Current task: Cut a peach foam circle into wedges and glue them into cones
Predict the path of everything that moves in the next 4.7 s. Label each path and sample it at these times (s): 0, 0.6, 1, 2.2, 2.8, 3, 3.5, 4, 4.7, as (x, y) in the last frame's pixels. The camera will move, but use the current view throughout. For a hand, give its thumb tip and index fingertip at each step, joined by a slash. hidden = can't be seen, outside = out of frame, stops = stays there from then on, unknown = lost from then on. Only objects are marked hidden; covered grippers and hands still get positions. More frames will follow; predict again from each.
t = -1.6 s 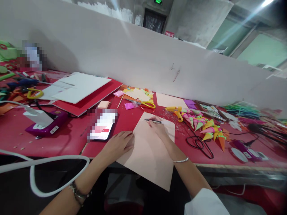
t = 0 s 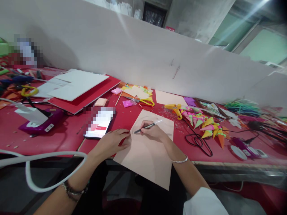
black pen with white cap: (148, 127) (148, 132) (149, 137) (149, 135) (153, 128) (154, 129) (155, 128) (147, 128) (148, 137)
left hand: (128, 144)/(131, 134) (127, 145)/(130, 134) (127, 145)/(130, 134) (120, 128)/(126, 122) (114, 124)/(107, 108) (109, 131)/(97, 113) (129, 148)/(131, 133) (126, 142)/(131, 136) (125, 140)/(130, 134)
right hand: (142, 130)/(142, 130) (142, 138)/(142, 137) (142, 142)/(142, 141) (142, 138)/(142, 138) (146, 127)/(141, 127) (147, 126)/(142, 126) (148, 123)/(144, 129) (140, 124)/(141, 129) (139, 136)/(141, 141)

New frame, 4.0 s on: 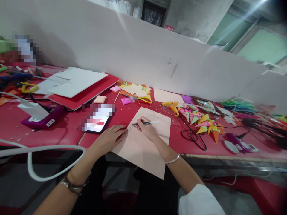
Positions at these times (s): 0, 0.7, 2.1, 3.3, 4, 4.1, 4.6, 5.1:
peach foam sheet with sketched outline: (145, 139) (145, 139) (145, 139) (146, 129) stops
black pen with white cap: (144, 124) (145, 131) (161, 130) (153, 121) (150, 114) (150, 114) (148, 115) (142, 117)
left hand: (125, 136)/(129, 131) (124, 134)/(129, 130) (124, 134)/(128, 128) (129, 137)/(126, 123) unknown
right hand: (138, 120)/(138, 124) (137, 130)/(139, 135) (153, 125)/(148, 124) (144, 114)/(141, 118) (145, 109)/(146, 112) (145, 109)/(145, 112) (141, 111)/(141, 115) (135, 115)/(137, 118)

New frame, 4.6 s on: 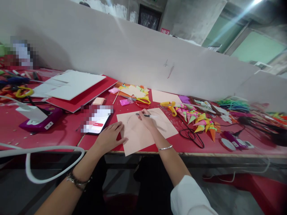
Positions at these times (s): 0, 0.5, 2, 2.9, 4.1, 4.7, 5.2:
black pen with white cap: (146, 116) (141, 118) (141, 117) (140, 122) (142, 121) (145, 127) (145, 127)
right hand: (139, 112)/(140, 115) (134, 116)/(135, 119) (133, 116)/(133, 119) (134, 124)/(133, 128) (135, 119)/(133, 121) (137, 128)/(139, 132) (137, 128)/(138, 133)

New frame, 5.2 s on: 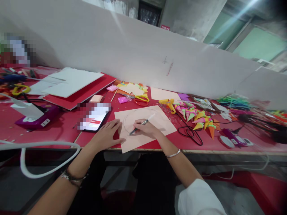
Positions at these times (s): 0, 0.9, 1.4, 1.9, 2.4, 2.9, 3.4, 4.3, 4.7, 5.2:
black pen with white cap: (142, 124) (143, 121) (171, 136) (169, 146) (171, 144) (161, 115) (145, 110) (140, 116) (145, 117) (141, 113)
right hand: (134, 125)/(136, 130) (139, 116)/(136, 123) (166, 131)/(165, 125) (166, 141)/(167, 133) (168, 139)/(167, 136) (152, 111)/(148, 114) (139, 107)/(139, 110) (133, 115)/(134, 119) (138, 118)/(140, 123) (134, 110)/(133, 114)

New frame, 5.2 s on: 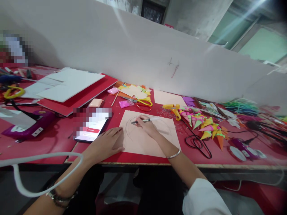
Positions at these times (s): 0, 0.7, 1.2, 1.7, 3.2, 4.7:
peach foam sheet with sketched outline: (148, 133) (148, 133) (148, 133) (148, 133) (146, 137) (143, 138)
black pen with white cap: (144, 121) (145, 121) (145, 126) (178, 128) (163, 157) (144, 140)
left hand: (123, 147)/(124, 130) (123, 147)/(124, 130) (123, 147)/(124, 130) (123, 147)/(124, 130) (131, 151)/(126, 131) (122, 156)/(124, 133)
right hand: (137, 118)/(136, 122) (138, 119)/(136, 122) (137, 126)/(137, 133) (169, 124)/(165, 126) (159, 152)/(160, 146) (136, 141)/(139, 146)

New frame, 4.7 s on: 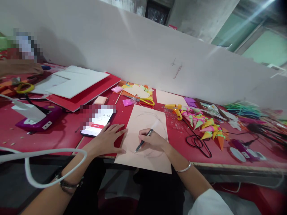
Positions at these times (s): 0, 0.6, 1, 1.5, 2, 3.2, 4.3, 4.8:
black pen with white cap: (147, 136) (148, 133) (145, 131) (152, 117) (147, 120) (146, 133) (181, 152) (185, 153)
left hand: (125, 151)/(127, 129) (125, 152)/(127, 129) (125, 151)/(127, 129) (125, 152)/(127, 129) (125, 151)/(127, 129) (125, 152)/(127, 129) (124, 152)/(126, 130) (131, 153)/(126, 134)
right hand: (139, 137)/(142, 142) (140, 131)/(138, 136) (137, 131)/(136, 135) (147, 113)/(146, 116) (141, 116)/(140, 119) (137, 133)/(137, 137) (175, 143)/(171, 137) (176, 142)/(172, 134)

